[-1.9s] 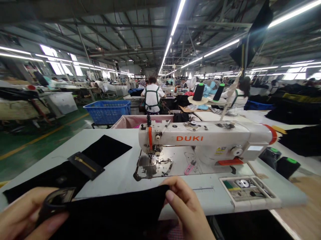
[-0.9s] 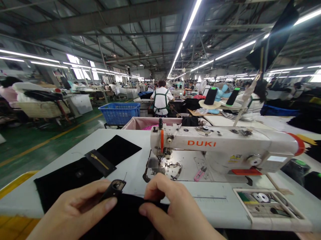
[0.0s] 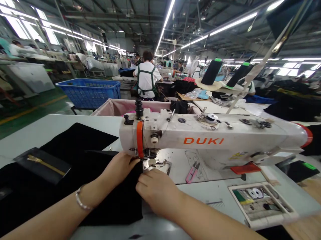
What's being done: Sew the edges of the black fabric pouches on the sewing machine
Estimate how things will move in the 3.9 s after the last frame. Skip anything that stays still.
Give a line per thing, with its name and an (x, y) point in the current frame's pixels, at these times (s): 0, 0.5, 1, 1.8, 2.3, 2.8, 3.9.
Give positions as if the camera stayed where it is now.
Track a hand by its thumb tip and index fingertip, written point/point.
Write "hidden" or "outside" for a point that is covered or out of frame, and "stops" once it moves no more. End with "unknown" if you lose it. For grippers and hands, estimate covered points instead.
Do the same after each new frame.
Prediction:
black fabric zipper pouch: (108, 197) (104, 204) (100, 190) (98, 185) (99, 184) (97, 189) (101, 177)
left hand: (139, 158)/(140, 154) (127, 174)/(138, 169) (132, 171)/(141, 166) (111, 211)/(131, 191) (112, 203)/(127, 185) (117, 222)/(143, 204) (121, 202)/(140, 191)
right hand: (138, 188)/(140, 190) (140, 194)/(139, 199) (144, 188)/(142, 195) (155, 169)/(156, 168) (139, 217)/(138, 219) (135, 222)/(133, 233) (141, 208)/(140, 215)

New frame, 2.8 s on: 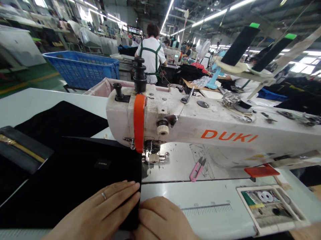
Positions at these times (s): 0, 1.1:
black fabric zipper pouch: (85, 180) (88, 169)
left hand: (109, 216)/(138, 199) (113, 198)/(136, 187)
right hand: (129, 219)/(126, 230) (136, 208)/(135, 215)

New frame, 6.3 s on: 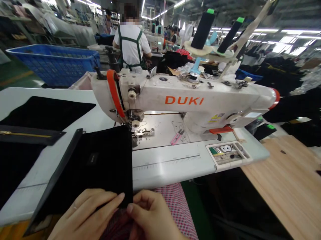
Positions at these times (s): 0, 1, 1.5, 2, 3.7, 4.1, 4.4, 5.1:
black fabric zipper pouch: (93, 170) (95, 168) (95, 160) (99, 142) hidden (82, 164) (89, 162) (83, 159)
left hand: (108, 213)/(124, 200) (111, 216)/(124, 209) unknown
right hand: (124, 205)/(127, 208) (122, 208)/(126, 218) (128, 184)/(129, 192) (131, 163)/(130, 167) (145, 139)/(142, 139) (136, 149)/(131, 150) (134, 150)/(130, 151) (142, 163)/(139, 171)

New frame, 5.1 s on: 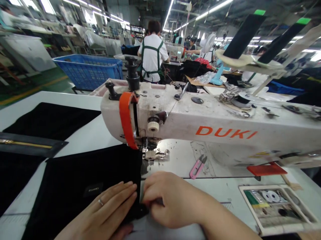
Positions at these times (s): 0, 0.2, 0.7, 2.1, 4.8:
black fabric zipper pouch: (83, 187) (86, 178) (96, 152) (95, 144) hidden
left hand: (127, 223)/(139, 195) (129, 209)/(139, 188) (132, 172)/(141, 161) (138, 153)/(141, 156) unknown
right hand: (151, 200)/(146, 213) (149, 183)/(137, 183) (152, 173)/(140, 163) (150, 162)/(143, 164) (168, 178)/(163, 174)

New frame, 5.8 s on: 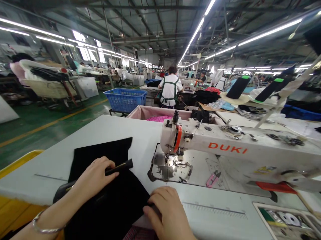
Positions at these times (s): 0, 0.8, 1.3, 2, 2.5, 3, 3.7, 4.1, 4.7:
black fabric zipper pouch: (105, 187) (126, 211) (127, 207) (125, 205) (109, 205) (132, 186) (126, 180) stops
left hand: (118, 173)/(115, 171) (125, 199)/(127, 199) (121, 200)/(121, 201) (116, 195)/(114, 174) (141, 176)/(145, 166) unknown
right hand: (145, 208)/(147, 207) (151, 213)/(150, 215) (142, 210)/(145, 205) (141, 208)/(144, 210) (135, 214)/(136, 210) (164, 177)/(163, 178) (164, 182)/(163, 182) (164, 183)/(163, 183) (163, 184)/(162, 184)

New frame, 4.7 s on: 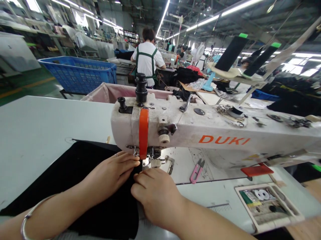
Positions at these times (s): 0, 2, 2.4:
left hand: (133, 165)/(141, 162) (103, 214)/(131, 194) (111, 218)/(145, 197)
right hand: (135, 192)/(134, 192) (136, 226)/(137, 236) (141, 223)/(138, 235)

